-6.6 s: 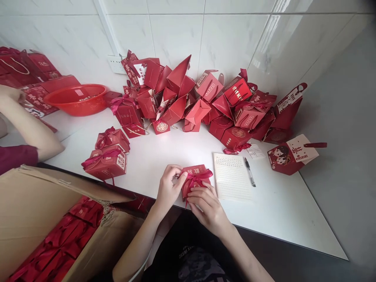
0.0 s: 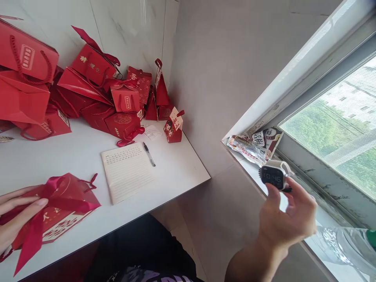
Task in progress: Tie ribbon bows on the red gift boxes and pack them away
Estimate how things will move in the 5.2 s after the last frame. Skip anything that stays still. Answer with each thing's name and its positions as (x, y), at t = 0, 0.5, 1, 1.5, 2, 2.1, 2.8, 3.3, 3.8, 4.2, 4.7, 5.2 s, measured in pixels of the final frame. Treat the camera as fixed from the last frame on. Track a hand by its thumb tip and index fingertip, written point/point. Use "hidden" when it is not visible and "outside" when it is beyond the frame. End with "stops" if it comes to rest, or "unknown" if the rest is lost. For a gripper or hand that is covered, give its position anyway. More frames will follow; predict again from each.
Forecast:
red gift box with ribbon bow: hidden hidden (71, 208) (63, 211) (66, 213) (63, 215) (67, 214) (62, 215) (62, 212) (59, 214) (70, 211) (68, 212)
black smartwatch with pale strap: (274, 176) (280, 186) hidden hidden hidden hidden hidden hidden hidden hidden hidden hidden
right hand: (264, 182)/(288, 178) (286, 191)/(286, 179) unknown

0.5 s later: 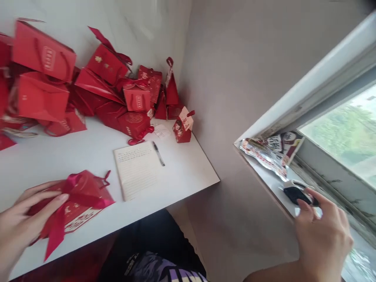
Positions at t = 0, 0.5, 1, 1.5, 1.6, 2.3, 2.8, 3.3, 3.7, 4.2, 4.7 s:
red gift box with ribbon bow: hidden (89, 203) (82, 206) (84, 208) (82, 209) (86, 208) (81, 209) (82, 207) (79, 209) (88, 206) (86, 206)

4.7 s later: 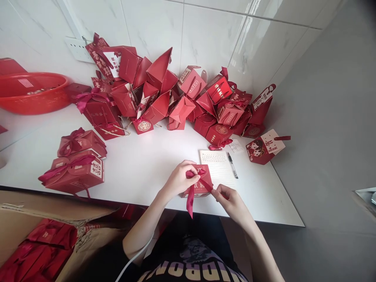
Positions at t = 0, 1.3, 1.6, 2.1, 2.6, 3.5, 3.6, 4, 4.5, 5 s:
left hand: (198, 176)/(196, 178) (188, 170)/(184, 179) (187, 171)/(184, 180) (188, 170)/(183, 180) (187, 169)/(181, 178) (195, 177)/(198, 177) stops
right hand: (212, 188)/(221, 201) (206, 169)/(210, 179) (209, 169)/(211, 179) (216, 172)/(217, 174) (196, 196)/(189, 194) (201, 199)/(195, 199) (201, 199)/(196, 199) (199, 200)/(193, 200) (200, 201)/(194, 203) (196, 206)/(191, 209)

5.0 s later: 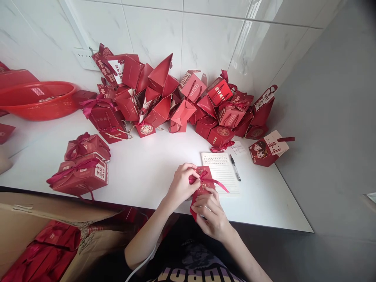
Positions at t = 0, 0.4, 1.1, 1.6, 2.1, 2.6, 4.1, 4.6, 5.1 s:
left hand: (196, 179)/(199, 180) (198, 178)/(199, 179) (199, 179)/(200, 179) (199, 178)/(200, 180) (188, 170)/(187, 172) (191, 173)/(186, 183) (189, 174)/(184, 185) (189, 174)/(183, 182) (197, 179)/(199, 180)
right hand: (197, 209)/(192, 212) (223, 180)/(221, 189) (215, 189)/(219, 201) (222, 187)/(223, 196) (212, 166)/(209, 178) (207, 171)/(207, 177) (216, 173)/(219, 174) (192, 196)/(184, 193) (202, 200)/(196, 197)

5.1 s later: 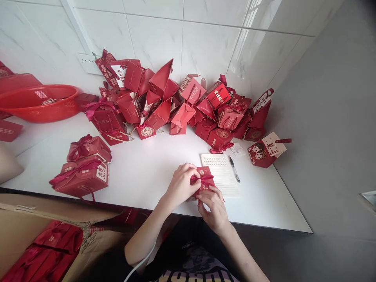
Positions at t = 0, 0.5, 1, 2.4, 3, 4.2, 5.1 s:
red gift box with ribbon bow: (201, 181) (202, 182) (203, 184) (201, 186) (201, 186) (201, 187) (179, 191)
left hand: (197, 180)/(199, 180) (197, 179)/(199, 183) (199, 179)/(200, 183) (201, 184)/(202, 180) (189, 173)/(180, 185) (192, 179)/(187, 184) (169, 218)/(172, 182)
right hand: (202, 200)/(197, 197) (197, 206)/(193, 210) (198, 208)/(195, 214) (226, 201)/(232, 212) (206, 171)/(215, 183) (212, 177)/(212, 175) unknown

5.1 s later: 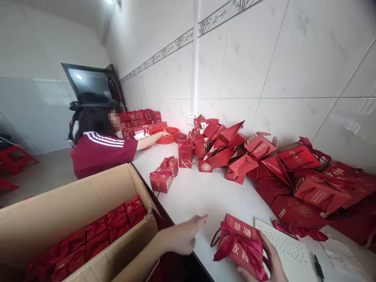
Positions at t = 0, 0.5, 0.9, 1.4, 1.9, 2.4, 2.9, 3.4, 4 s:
red gift box with ribbon bow: (213, 221) (196, 206) (197, 205) (197, 211) (196, 221) (207, 224) (216, 220) stops
left hand: (196, 248)/(211, 216) (181, 211)/(178, 175) (188, 220)/(182, 176) (185, 233)/(184, 178) (171, 270)/(178, 181) (186, 266)/(193, 182) (192, 209)/(188, 214) (209, 249)/(219, 260) (210, 246)/(220, 258)

